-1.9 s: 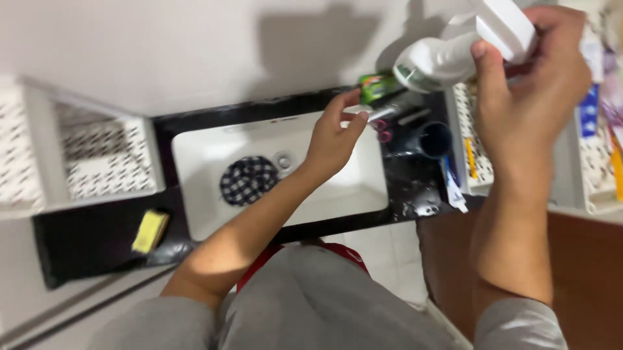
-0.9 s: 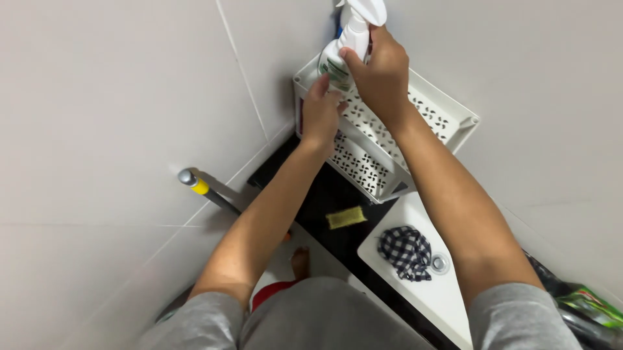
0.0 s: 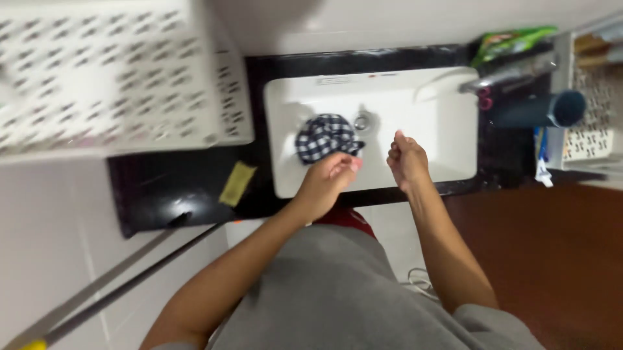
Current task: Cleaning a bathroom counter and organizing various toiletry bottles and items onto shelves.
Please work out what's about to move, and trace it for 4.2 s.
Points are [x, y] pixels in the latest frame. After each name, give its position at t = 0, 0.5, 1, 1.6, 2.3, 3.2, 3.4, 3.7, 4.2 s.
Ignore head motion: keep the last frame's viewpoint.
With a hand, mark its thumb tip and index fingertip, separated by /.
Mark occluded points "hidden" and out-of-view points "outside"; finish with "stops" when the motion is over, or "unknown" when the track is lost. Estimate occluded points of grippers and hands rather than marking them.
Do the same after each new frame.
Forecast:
green soap pouch: [511, 44] [511, 44] [511, 44] [504, 21] [367, 91] [178, 136] [127, 103] [145, 65] [163, 43]
left hand: [354, 167]/[360, 164] [398, 81]/[402, 94] [427, 68]/[436, 79] [483, 34]/[469, 34] [352, 100]/[353, 92] [131, 162]/[130, 168] [118, 137]/[117, 143] [120, 96]/[121, 102] [139, 59]/[124, 52]
right hand: [398, 134]/[394, 138] [447, 62]/[440, 78] [433, 79]/[428, 77] [428, 88]/[426, 92] [374, 96]/[369, 93] [208, 132]/[211, 123] [159, 107]/[160, 105] [151, 71]/[154, 67] [160, 46]/[161, 26]

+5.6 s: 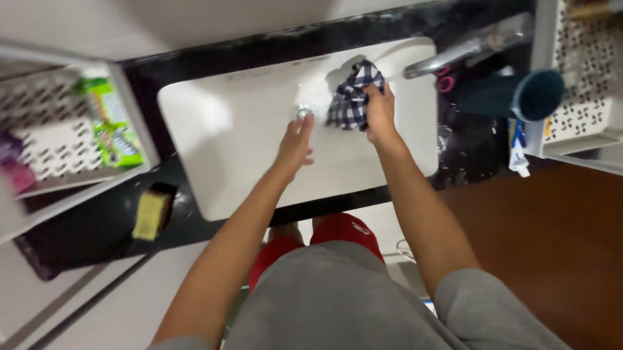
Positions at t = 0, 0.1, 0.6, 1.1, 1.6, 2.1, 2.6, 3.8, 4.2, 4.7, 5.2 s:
checkered cloth: [354, 95] [370, 90] [380, 85] [372, 91] [299, 129] [229, 185] [223, 184] [158, 187] stops
yellow sponge: [151, 214] [151, 214] [151, 214] [151, 214] [151, 214] [170, 176] [80, 206] stops
pink and black scissors: [452, 75] [452, 75] [452, 75] [452, 75] [452, 75] [452, 75] [452, 75] [452, 75] [496, 65] [448, 92] [360, 117]
left hand: [311, 116]/[304, 122] [333, 88]/[331, 99] [371, 78]/[377, 84] [365, 80]/[371, 87] [267, 105]/[287, 118] [179, 197]/[123, 174] [155, 212]/[115, 206] [397, 58]/[404, 69] [454, 74]/[457, 77] [425, 97]/[425, 97] [354, 137]/[349, 133]
right hand: [367, 88]/[366, 76] [378, 89]/[376, 81] [400, 84]/[394, 79] [387, 81]/[378, 89] [299, 131]/[299, 114] [232, 168]/[223, 162] [229, 158]/[219, 156] [433, 61]/[427, 63] [463, 96]/[482, 73] [445, 114]/[447, 107] [367, 131]/[367, 127]

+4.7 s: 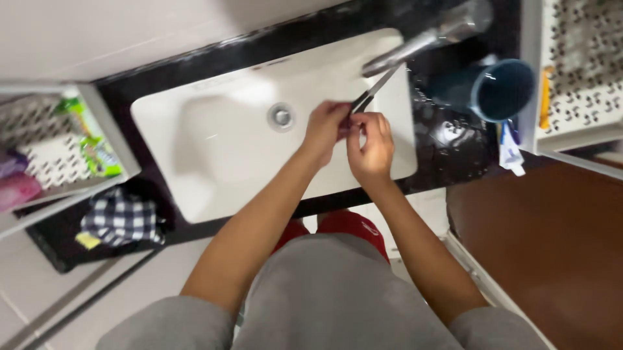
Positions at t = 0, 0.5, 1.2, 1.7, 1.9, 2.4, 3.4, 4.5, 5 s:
pink and black scissors: [364, 100] [252, 143] [47, 185] [49, 157] stops
dark blue cup: [487, 89] [487, 89] [487, 89] [487, 89] [487, 89] [487, 89] [330, 155] [270, 160] [272, 158]
left hand: [345, 107]/[349, 106] [273, 154]/[276, 148] [51, 199]/[55, 191] [35, 194]/[34, 188] [95, 204]/[103, 199] [230, 142]/[244, 150] [297, 127]/[306, 134] [252, 187]/[247, 145] [239, 167]/[242, 140]
right hand: [355, 126]/[355, 118] [274, 149]/[279, 144] [81, 196]/[79, 187] [41, 174]/[32, 155] [163, 177]/[157, 182] [330, 69]/[319, 84] [322, 175]/[339, 135] [326, 124]/[295, 125] [315, 117]/[307, 132]

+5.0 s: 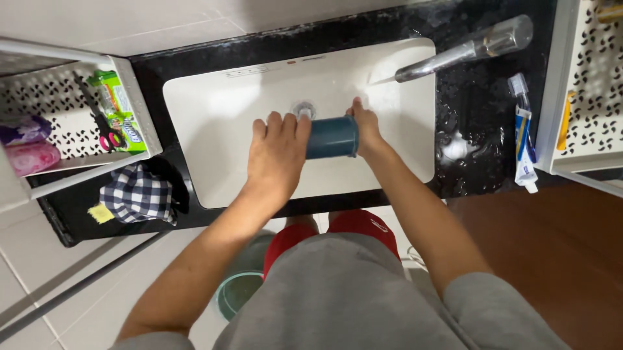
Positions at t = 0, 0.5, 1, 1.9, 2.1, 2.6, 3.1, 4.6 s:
dark blue cup: [329, 137] [228, 123] [68, 92] [248, 270] stops
purple toothbrush pack: hidden hidden hidden hidden hidden outside outside [488, 135]
left hand: [292, 146]/[300, 116] [280, 133]/[238, 103] [255, 117]/[198, 89] [322, 136]/[318, 126] [365, 130]/[357, 106] [412, 175]/[404, 150] [416, 173]/[406, 161] [493, 158]/[498, 154]
right hand: [357, 99]/[348, 114] [267, 148]/[270, 97] [196, 75]/[201, 19] [411, 86]/[401, 87] [386, 121]/[387, 108] [455, 189]/[468, 163] outside outside

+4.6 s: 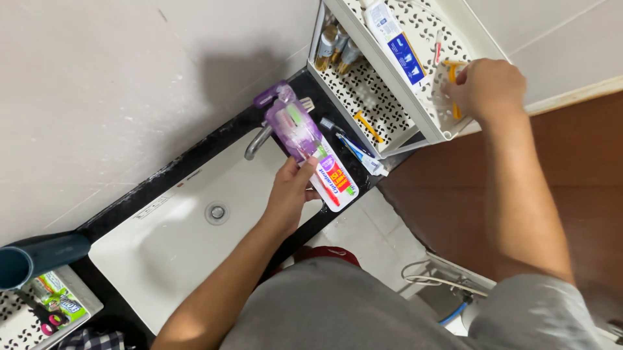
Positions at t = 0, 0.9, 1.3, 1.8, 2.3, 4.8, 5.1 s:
purple toothbrush pack: [309, 148] [268, 165] [268, 170] [293, 170] [315, 164] [329, 96] [257, 155]
orange razor: [455, 92] [455, 92] [455, 92] [464, 86] [472, 47] hidden hidden
left hand: [313, 159]/[321, 157] [272, 179]/[280, 174] [270, 179]/[277, 176] [291, 178]/[301, 176] [314, 173]/[323, 174] [318, 120]/[345, 103] [249, 170]/[272, 157]
right hand: [444, 91]/[460, 86] [330, 130]/[329, 116] [321, 134]/[309, 99] [488, 81]/[497, 79] [478, 73]/[484, 66] unknown

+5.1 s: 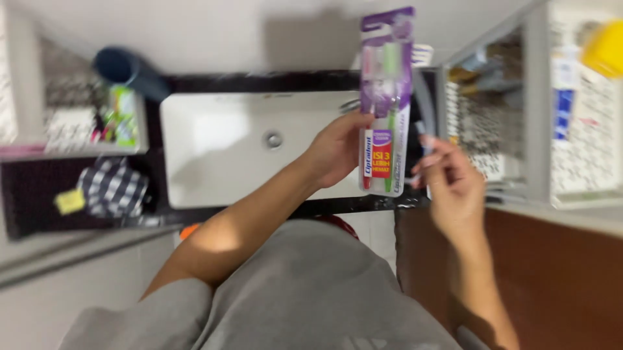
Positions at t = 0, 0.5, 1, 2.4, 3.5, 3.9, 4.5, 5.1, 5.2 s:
purple toothbrush pack: [385, 105] [228, 114] [205, 149] [97, 188] [82, 58] [70, 82] stops
translucent plastic tongue cleaner: [422, 122] hidden hidden [92, 237] outside outside [218, 53] [211, 70] [211, 70]
left hand: [367, 117]/[387, 116] [207, 153]/[227, 145] [170, 195]/[197, 174] [90, 204]/[105, 194] [20, 71]/outside [100, 137]/[65, 107] [253, 143]/[243, 115] [323, 149]/[321, 127] [361, 152]/[361, 132]
right hand: [429, 158]/[423, 143] [265, 122]/[255, 127] [186, 134]/[178, 132] [82, 235]/[71, 235] outside [209, 7]/outside [214, 55]/[216, 31] [340, 92]/[350, 79] [437, 94]/[443, 85]

